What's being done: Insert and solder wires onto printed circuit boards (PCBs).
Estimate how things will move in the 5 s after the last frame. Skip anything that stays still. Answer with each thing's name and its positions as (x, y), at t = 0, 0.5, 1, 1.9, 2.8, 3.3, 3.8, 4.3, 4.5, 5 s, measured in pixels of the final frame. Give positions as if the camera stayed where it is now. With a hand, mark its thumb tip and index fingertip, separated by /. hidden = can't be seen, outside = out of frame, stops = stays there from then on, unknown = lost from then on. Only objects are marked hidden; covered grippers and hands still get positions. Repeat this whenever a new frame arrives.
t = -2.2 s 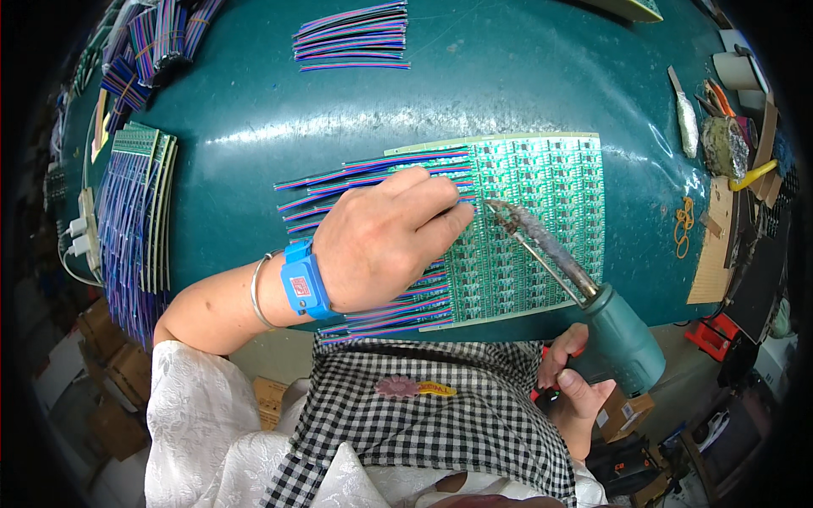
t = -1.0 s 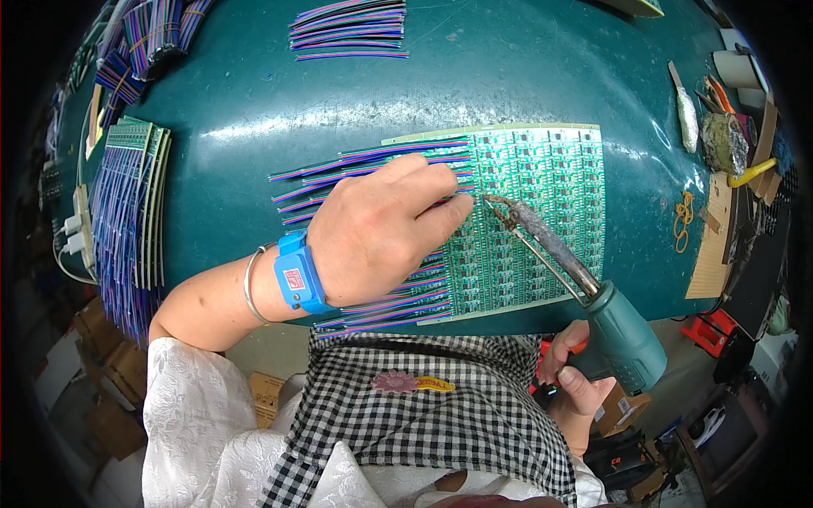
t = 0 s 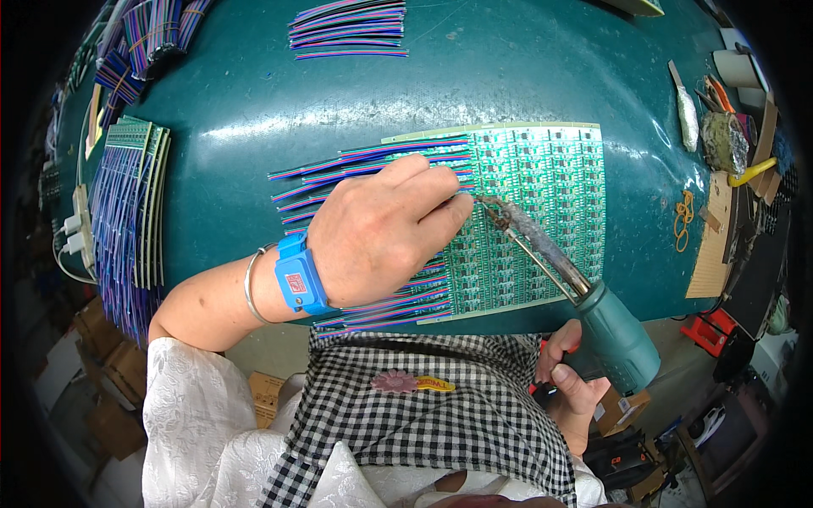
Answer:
green soldering gun: (601, 307) (608, 310) (616, 309) (599, 311) (599, 314) (612, 312) (626, 313) (676, 311) (752, 318) (756, 279)
left hand: (424, 232)/(463, 201) (420, 234)/(463, 202) (423, 237)/(466, 202) (422, 240)/(464, 202) (425, 243)/(465, 204) (423, 245)/(462, 205) (426, 248)/(463, 205) (420, 242)/(457, 205) (419, 230)/(456, 207) (331, 78)/(334, 66)
right hand: (553, 370)/(566, 330) (555, 373)/(564, 329) (565, 369)/(575, 326) (550, 371)/(564, 327) (551, 372)/(566, 339) (561, 373)/(572, 329) (575, 371)/(586, 323) (620, 373)/(631, 313) (702, 360)/(721, 306) (714, 292)/(729, 266)

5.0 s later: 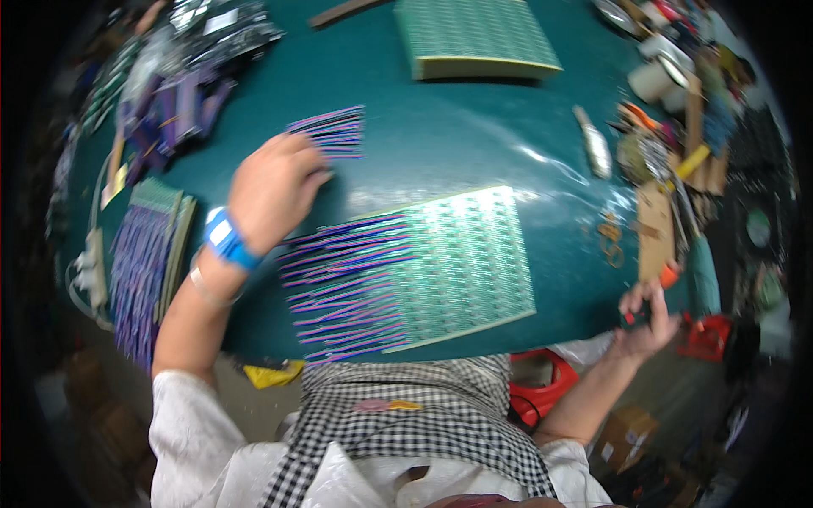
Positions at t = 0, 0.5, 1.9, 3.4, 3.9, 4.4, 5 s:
green soldering gun: (700, 258) (663, 299) (541, 342) (547, 339) (557, 338) (549, 348) (585, 330)
multicolored ribbon wire: hidden (363, 163) (410, 260) (410, 261) (412, 262) (415, 264) (386, 271)
left hand: (317, 175)/(319, 167) (354, 155)/(346, 148) (385, 298)/(411, 268) (387, 297)/(414, 269) (384, 298)/(413, 269) (386, 301)/(412, 270) (364, 287)/(374, 271)
right hand: (658, 286)/(671, 260) (609, 354)/(632, 303) (501, 392)/(517, 371) (510, 390)/(517, 362) (520, 389)/(525, 356) (509, 395)/(522, 372) (545, 386)/(549, 339)

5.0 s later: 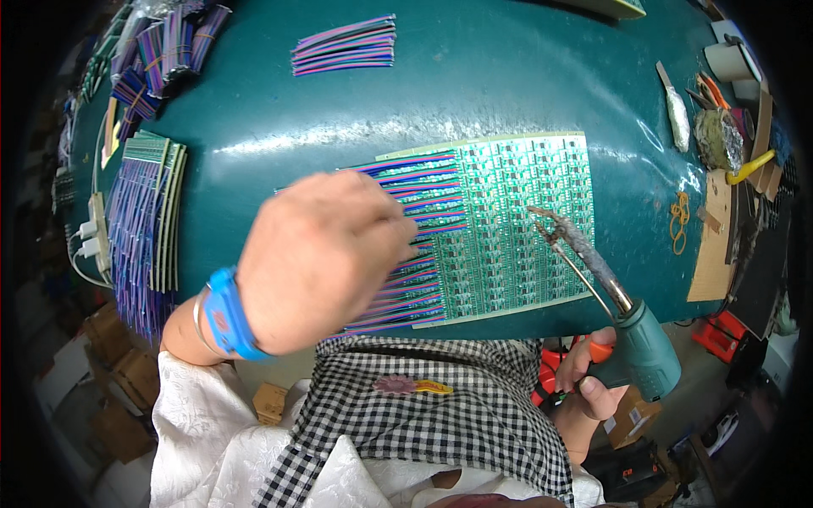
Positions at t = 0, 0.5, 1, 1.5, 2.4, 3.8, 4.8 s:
green soldering gun: (638, 326) (638, 319) (631, 317) (623, 327) (607, 336) (600, 337) (595, 347)
multicolored ribbon wire: hidden (384, 75) (402, 86) (470, 242) (453, 230) (457, 231) (457, 236)
small bunch of ribbon wires: hidden (360, 77) (389, 84) (356, 83) stops
left hand: (389, 250)/(403, 230) (364, 78)/(357, 65) (387, 100)/(388, 90) (445, 243)/(471, 233) (420, 265)/(458, 239) (423, 269)/(457, 239) (423, 276)/(457, 245)
right hand: (584, 383)/(597, 326) (587, 377)/(602, 320) (582, 377)/(597, 320) (573, 388)/(585, 328) (558, 395)/(573, 338) (549, 386)/(565, 349) (544, 394)/(562, 365)

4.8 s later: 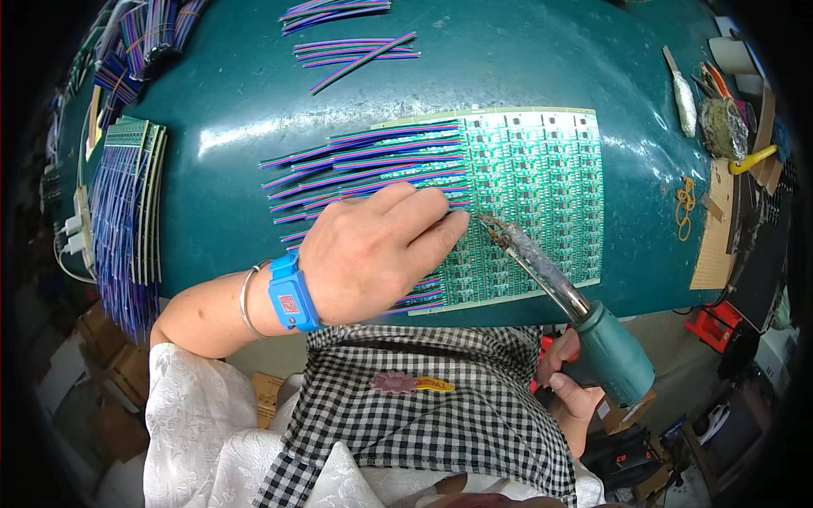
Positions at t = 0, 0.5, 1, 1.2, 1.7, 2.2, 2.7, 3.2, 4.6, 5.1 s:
green soldering gun: (600, 329) (594, 323) (594, 326) (591, 330) (620, 320) (634, 316) (630, 313) (609, 334) (593, 329) (604, 328)
multicolored ribbon wire: (456, 210) (456, 206) (457, 207) (457, 208) (414, 216) (414, 216) (414, 216) hidden hidden hidden
multicolored ribbon wire: (362, 61) (362, 61) (362, 61) (362, 61) (362, 61) (389, 39) (404, 34) (451, 209) (458, 217) (457, 217)
left hand: (420, 252)/(456, 218) (417, 245)/(455, 215) (412, 249)/(459, 212) (411, 251)/(458, 211) (411, 251)/(447, 217) (384, 41)/(374, 31) (382, 32)/(385, 23) (419, 243)/(450, 217) (417, 258)/(458, 225) (418, 260)/(457, 224)
right hand: (548, 378)/(565, 348) (544, 375)/(558, 347) (539, 376)/(556, 348) (537, 375)/(556, 348) (565, 378)/(580, 321) (579, 369)/(598, 310) (576, 372)/(595, 313) (555, 390)/(576, 331) (540, 381)/(555, 346) (552, 381)/(564, 344)

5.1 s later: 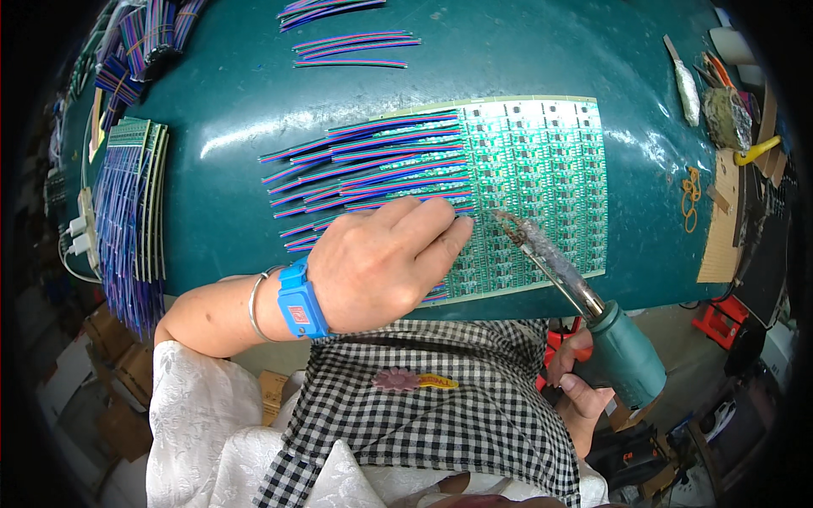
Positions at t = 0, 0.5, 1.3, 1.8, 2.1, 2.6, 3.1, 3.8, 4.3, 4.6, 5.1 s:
green soldering gun: (612, 328) (595, 332) (596, 335) (602, 339) (592, 344) (616, 334) (641, 320) (600, 352) (588, 343) stops
multicolored ribbon wire: (461, 215) (460, 216) (462, 217) (461, 217) (462, 219) (463, 219) (419, 230) hidden hidden hidden hidden
multicolored ribbon wire: (349, 62) (349, 62) (349, 62) (349, 62) (349, 62) (349, 62) (375, 64) (442, 236) (463, 228) stops
left hand: (422, 259)/(461, 221) (421, 257)/(462, 223) (421, 260)/(462, 225) (422, 258)/(464, 227) (420, 260)/(461, 229) (420, 262)/(461, 228) (366, 73)/(363, 61) (428, 259)/(462, 240) (421, 268)/(466, 236) stops
right hand: (559, 382)/(571, 344) (540, 381)/(562, 355) (542, 381)/(558, 354) (548, 385)/(566, 351) (542, 378)/(552, 364) (566, 385)/(583, 330) (582, 377)/(602, 320) (547, 400)/(565, 348) (533, 381)/(544, 370) (531, 381)/(542, 370) (532, 383)/(548, 353)

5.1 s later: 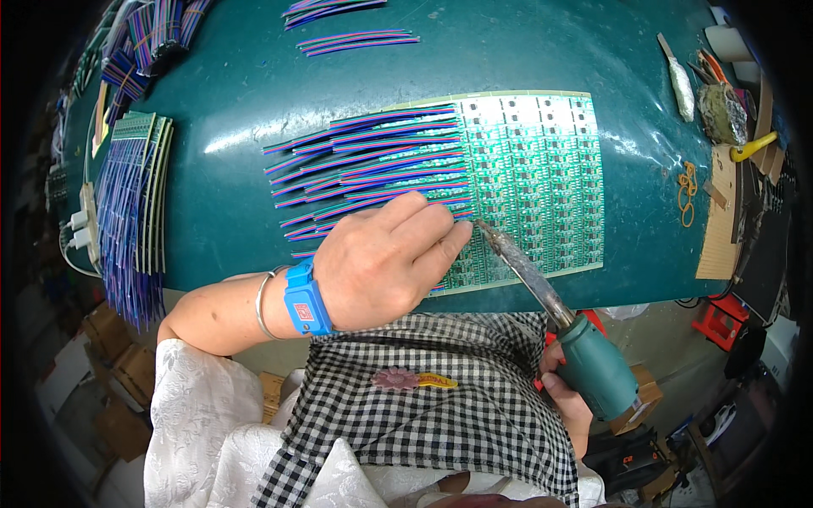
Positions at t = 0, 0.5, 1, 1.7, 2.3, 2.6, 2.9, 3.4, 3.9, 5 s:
green soldering gun: (582, 342) (594, 343) (596, 345) (601, 347) (603, 345) (625, 334) (579, 345) (585, 343) (650, 328) (780, 318)
small bunch of ribbon wires: (358, 41) (358, 41) (358, 41) (358, 41) (358, 41) (358, 41) (358, 41) (358, 41) (358, 41) (387, 41)
left hand: (418, 263)/(463, 224) (419, 264)/(462, 225) (420, 262)/(461, 227) (417, 265)/(460, 227) (415, 269)/(457, 230) (417, 269)/(457, 231) (416, 268)/(457, 229) (418, 267)/(459, 231) (415, 267)/(456, 230) (381, 43)/(369, 32)
right hand: (531, 380)/(547, 350) (540, 381)/(552, 358) (543, 380)/(551, 364) (547, 386)/(553, 361) (550, 389)/(560, 353) (567, 383)/(581, 331) (534, 378)/(552, 349) (542, 377)/(553, 362) (590, 378)/(608, 323) (720, 343)/(757, 304)

